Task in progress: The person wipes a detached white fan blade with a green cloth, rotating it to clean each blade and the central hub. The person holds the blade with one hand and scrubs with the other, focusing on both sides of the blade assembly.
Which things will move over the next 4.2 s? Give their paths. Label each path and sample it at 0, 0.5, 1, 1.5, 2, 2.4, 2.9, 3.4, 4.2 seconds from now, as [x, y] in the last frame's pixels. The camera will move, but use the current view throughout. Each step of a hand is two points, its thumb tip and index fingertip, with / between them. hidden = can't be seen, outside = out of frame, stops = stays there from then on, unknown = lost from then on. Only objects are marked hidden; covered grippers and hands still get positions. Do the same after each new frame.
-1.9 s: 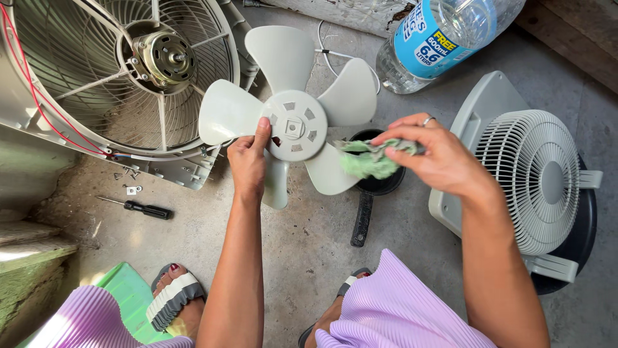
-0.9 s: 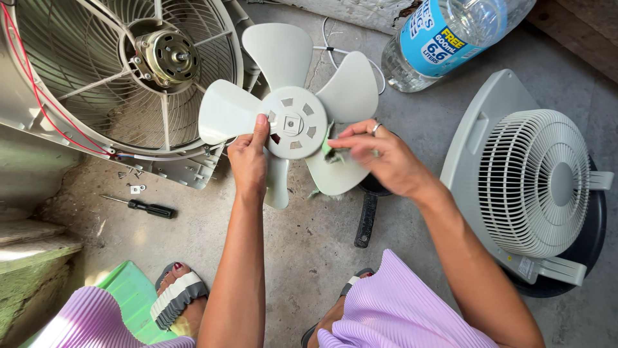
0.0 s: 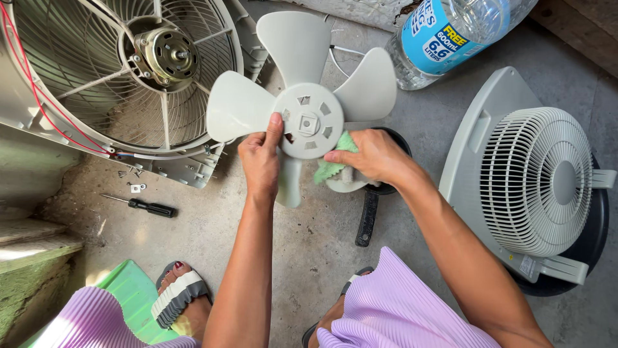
white five-blade fan propeller: [307, 124] [277, 111] [277, 102] [313, 104] [311, 144] [319, 155] [327, 167] [313, 167] [314, 158]
green cleaning cloth: [337, 159] [352, 159] [349, 147] [397, 116] [385, 123] [390, 121] [376, 118] [382, 123] [362, 132]
left hand: [276, 115]/[288, 131] [242, 108]/[259, 130] [248, 115]/[267, 120] [311, 137]/[304, 175] [324, 139]/[269, 97] [314, 153]/[292, 119] [320, 169]/[305, 155] [300, 153]/[295, 151] [295, 151]/[294, 146]
right hand: [327, 160]/[335, 151] [353, 151]/[352, 155] [349, 139]/[345, 146] [396, 99]/[391, 98] [379, 114]/[379, 111] [386, 118]/[381, 109] [371, 120]/[373, 111] [374, 120]/[370, 114] [370, 138]/[361, 146]

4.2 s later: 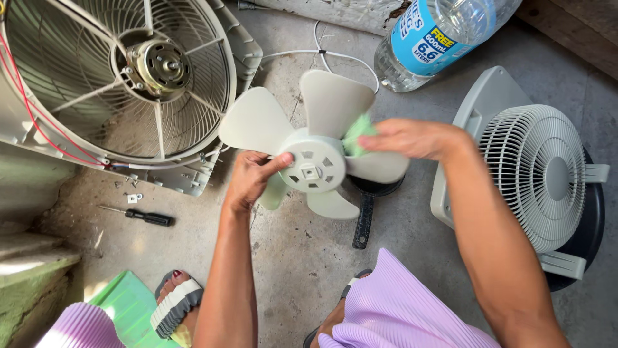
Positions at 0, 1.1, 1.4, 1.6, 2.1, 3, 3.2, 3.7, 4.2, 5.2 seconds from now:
white five-blade fan propeller: [311, 162] [304, 200] [302, 176] [308, 167] [302, 161] [305, 173] [304, 175] [314, 194] [303, 188] [296, 169]
green cleaning cloth: [358, 135] [383, 82] [363, 88] [318, 109] [303, 113] [341, 118] [370, 101] [384, 163] [375, 125] [341, 144]
left hand: [291, 157]/[291, 151] [298, 186]/[290, 182] [290, 164]/[281, 173] [292, 156]/[285, 158] [285, 149]/[283, 155] [284, 160]/[285, 163] [284, 161]/[286, 168] [295, 178]/[294, 183] [290, 171]/[288, 178] [278, 153]/[276, 155]
right hand: [366, 141]/[358, 150] [381, 88]/[380, 76] [355, 104]/[367, 79] [301, 145]/[295, 121] [316, 143]/[308, 128] [363, 113]/[368, 101] [386, 85]/[395, 75] [378, 144]/[347, 137] [372, 117]/[359, 102] [341, 157]/[344, 141]

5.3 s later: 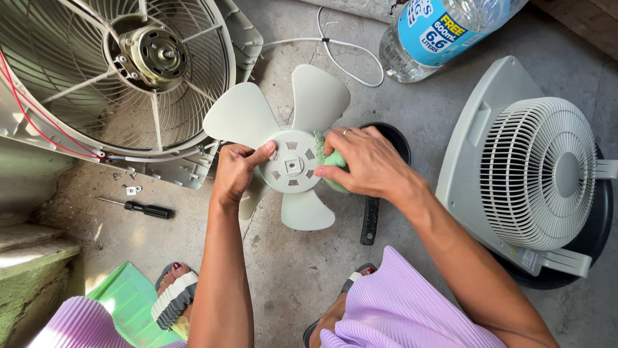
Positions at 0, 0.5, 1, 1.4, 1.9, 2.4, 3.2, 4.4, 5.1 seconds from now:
white five-blade fan propeller: [294, 162] [286, 155] [282, 145] [311, 140] [305, 128] [306, 129] [297, 129] [316, 144] [330, 142]
green cleaning cloth: [331, 164] [356, 134] [403, 100] [314, 125] [286, 155] [306, 125] [314, 131] [297, 125] [288, 120]
left hand: [275, 148]/[272, 155] [259, 140]/[266, 154] [254, 137]/[267, 145] [273, 127]/[294, 143] [252, 123]/[270, 126] [259, 121]/[284, 135] [246, 130]/[271, 136] [286, 134]/[293, 168] [261, 131]/[309, 144]
right hand: [323, 171]/[333, 153] [361, 129]/[363, 109] [411, 96]/[410, 74] [312, 137]/[318, 109] [304, 172]/[290, 165] [315, 141]/[309, 126] [323, 149]/[317, 138] [304, 132]/[302, 123] [288, 140]/[285, 126]

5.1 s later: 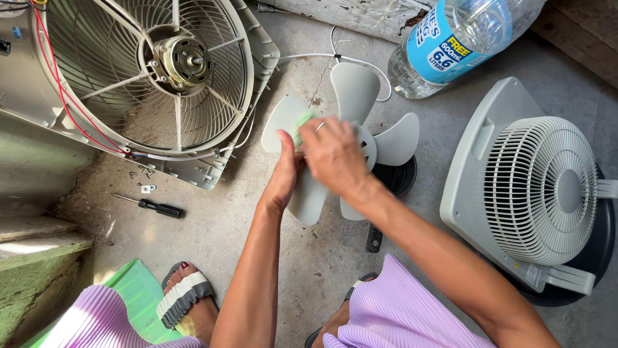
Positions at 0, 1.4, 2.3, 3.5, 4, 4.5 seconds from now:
white five-blade fan propeller: [343, 148] [322, 139] [340, 119] [330, 141] [313, 142] [303, 138]
green cleaning cloth: [306, 125] [361, 151] [384, 143] [361, 149] [390, 126] [361, 149]
left hand: [279, 134]/[321, 150] [268, 128]/[294, 133] [249, 124]/[298, 135] [339, 179]/[314, 100] [327, 171]/[280, 110] [324, 142]/[267, 133]
right hand: [305, 143]/[303, 130] [354, 165]/[357, 155] [371, 146]/[363, 141] [357, 158]/[358, 147] [376, 130]/[379, 129] [361, 133]/[347, 134]

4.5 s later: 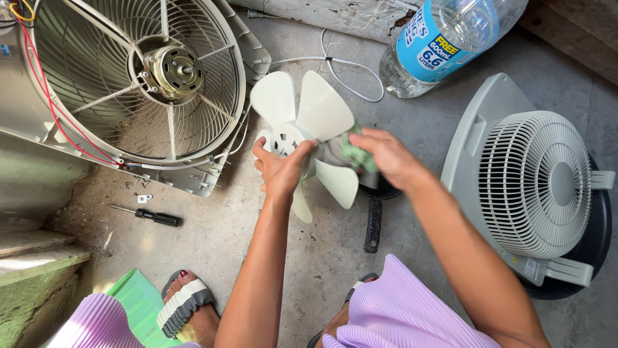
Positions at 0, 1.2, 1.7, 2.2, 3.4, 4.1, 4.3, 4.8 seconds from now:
white five-blade fan propeller: [295, 144] [303, 138] [324, 147] [317, 148] [320, 144] [311, 155] [308, 160] [301, 161]
green cleaning cloth: [351, 152] [358, 144] [358, 138] [405, 113] [346, 144] [314, 133] [308, 145] [300, 147]
left hand: [315, 146]/[258, 140] [306, 140]/[257, 134] [338, 181]/[282, 109] [335, 179]/[283, 116] [338, 173]/[254, 117] [293, 173]/[299, 145] [283, 176]/[284, 151] [280, 172]/[289, 154]
right hand: [350, 136]/[337, 137] [360, 138]/[357, 129] [358, 139]/[350, 131] [405, 97]/[399, 91] [340, 147]/[330, 134] [340, 145]/[334, 118] [349, 133]/[356, 126] [355, 144]/[344, 163]

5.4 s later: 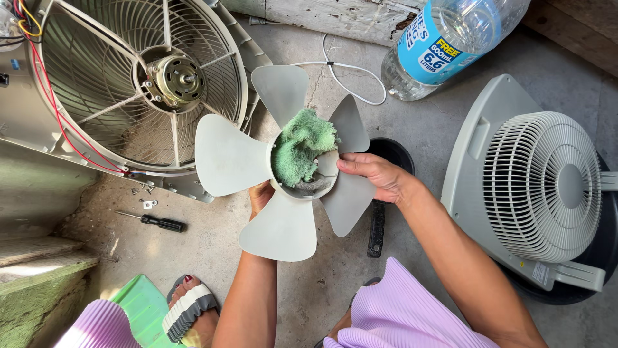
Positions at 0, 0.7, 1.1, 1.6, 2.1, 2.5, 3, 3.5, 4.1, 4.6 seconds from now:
white five-blade fan propeller: [303, 164] [310, 141] [303, 156] [300, 151] [300, 163] [296, 159] [297, 165] [309, 149] [306, 148] [327, 130]
green cleaning cloth: [304, 150] [311, 127] [303, 139] [302, 132] [275, 119] [331, 116] [342, 108] [350, 110] [350, 110] [373, 109]
left hand: [274, 171]/[282, 160] [293, 141]/[283, 119] [294, 154]/[292, 152] [297, 151]/[295, 139] [283, 118]/[291, 119] [342, 152]/[342, 127] [348, 124]/[361, 100] [292, 80]/[322, 88] [339, 143]/[342, 128] [296, 134]/[281, 142]
right hand: [342, 162]/[325, 161] [338, 147]/[333, 148] [328, 160]/[326, 163] [327, 157]/[325, 161] [325, 165]/[321, 163] [329, 162]/[333, 158] [329, 160]/[326, 160] [339, 147]/[334, 148] [338, 149]/[337, 152] [358, 141]/[355, 141]

